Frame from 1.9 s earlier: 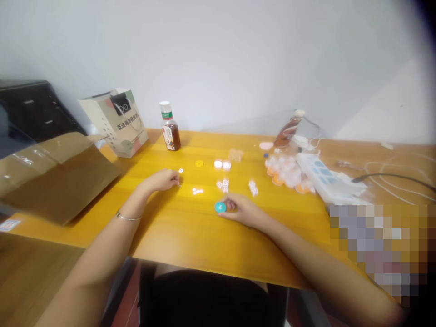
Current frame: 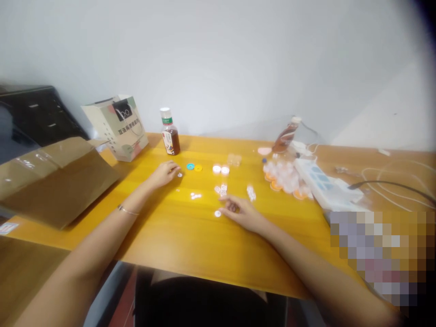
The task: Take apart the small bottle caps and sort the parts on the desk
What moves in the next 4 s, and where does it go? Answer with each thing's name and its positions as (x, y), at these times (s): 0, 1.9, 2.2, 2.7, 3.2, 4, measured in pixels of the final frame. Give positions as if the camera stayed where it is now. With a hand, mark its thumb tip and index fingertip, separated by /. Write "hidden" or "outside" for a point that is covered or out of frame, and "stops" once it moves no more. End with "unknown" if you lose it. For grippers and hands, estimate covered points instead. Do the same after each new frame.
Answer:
orange round cap: hidden hidden (257, 180) (217, 219) (217, 217) (219, 214)
left hand: (180, 168)/(180, 171) (192, 184)/(197, 185) (173, 174)/(175, 175) (178, 173)/(178, 170) (214, 230)/(212, 212) (225, 222)/(219, 217)

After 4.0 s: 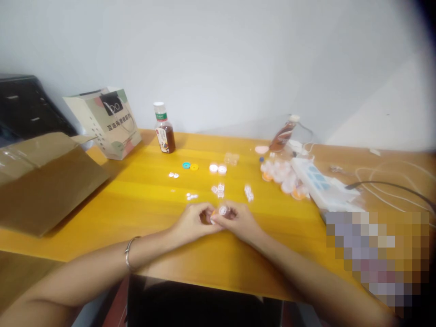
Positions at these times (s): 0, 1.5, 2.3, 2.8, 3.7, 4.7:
clear plastic cover: (223, 211) (214, 211) (212, 210) (210, 210) (209, 210) (220, 154)
left hand: (224, 225)/(216, 219) (212, 213)/(221, 199) (214, 221)/(223, 196) (213, 222)/(220, 204) (209, 221)/(221, 203) (221, 159)/(222, 151)
right hand: (213, 213)/(223, 218) (210, 229)/(208, 220) (208, 229)/(206, 217) (207, 230)/(206, 217) (206, 232)/(206, 216) (208, 228)/(209, 215)

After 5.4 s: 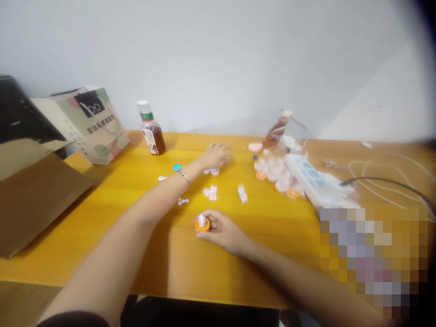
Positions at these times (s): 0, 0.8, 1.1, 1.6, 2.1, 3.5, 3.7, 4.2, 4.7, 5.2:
bunch of tiny white dice: (202, 219) (203, 214) (186, 168) (196, 192) (205, 203) (210, 176) (208, 186) (207, 197) (206, 196) (212, 196)
left hand: (228, 159)/(233, 156) (205, 213)/(210, 218) (187, 170)/(189, 164) (199, 197)/(199, 187) (210, 212)/(209, 202) (200, 183)/(214, 176) (200, 193)/(210, 186) (202, 202)/(208, 196) (203, 203)/(207, 192) (208, 204)/(213, 193)
right hand: (198, 237)/(200, 222) (199, 230)/(198, 218) (197, 238)/(196, 222) (209, 233)/(205, 222) (211, 213)/(208, 214) (210, 174)/(199, 175) (210, 186)/(201, 189) (210, 194)/(211, 197) (222, 194)/(220, 196) (218, 193)/(214, 193)

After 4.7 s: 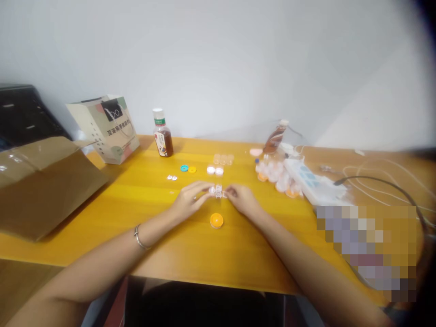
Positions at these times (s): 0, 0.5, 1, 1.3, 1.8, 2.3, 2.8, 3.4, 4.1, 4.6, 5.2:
orange round cap: (217, 220) (217, 220) (217, 220) (217, 220) (217, 220) (217, 220) (217, 220) (217, 220) (217, 220) (217, 218) (232, 173)
left hand: (211, 196)/(215, 187) (216, 197)/(221, 188) (217, 197)/(214, 205) (217, 198)/(215, 207) (217, 195)/(214, 204) (208, 185)/(208, 194) (207, 183)/(207, 192) (214, 195)/(213, 200) (214, 231)/(216, 216) stops
right hand: (227, 193)/(225, 194) (225, 188)/(222, 188) (221, 196)/(220, 198) (224, 193)/(227, 200) (218, 190)/(219, 194) (226, 185)/(224, 187) (224, 187)/(223, 191) (237, 178)/(235, 178) (253, 190)/(255, 188) (216, 228)/(215, 216) (231, 176)/(231, 170)

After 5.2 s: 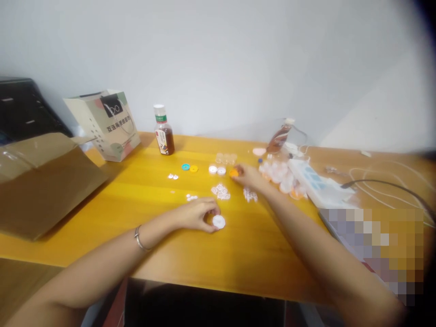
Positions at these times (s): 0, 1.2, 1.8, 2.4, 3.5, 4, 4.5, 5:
left hand: (215, 229)/(218, 217) (218, 224)/(216, 219) (215, 223)/(215, 223) (191, 193)/(190, 195) (224, 220)/(223, 218) (223, 220)/(221, 219) (204, 194)/(199, 195) (196, 194)/(190, 194)
right hand: (234, 176)/(234, 170) (221, 230)/(220, 218) (220, 227)/(222, 221) stops

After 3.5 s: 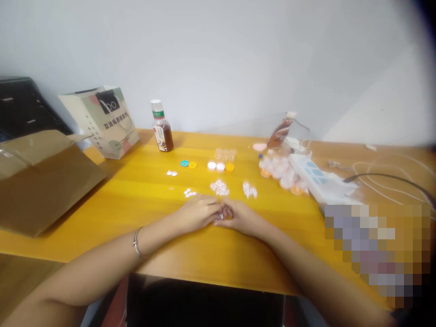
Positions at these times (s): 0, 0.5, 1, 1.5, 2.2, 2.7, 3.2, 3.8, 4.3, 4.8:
left hand: (222, 216)/(221, 214) (221, 216)/(219, 215) (202, 190)/(197, 192) (195, 190)/(188, 190) (216, 213)/(213, 214) (214, 215)/(214, 216) (218, 215)/(217, 214) (184, 184)/(184, 185) (169, 191)/(168, 192) (184, 189)/(180, 191)

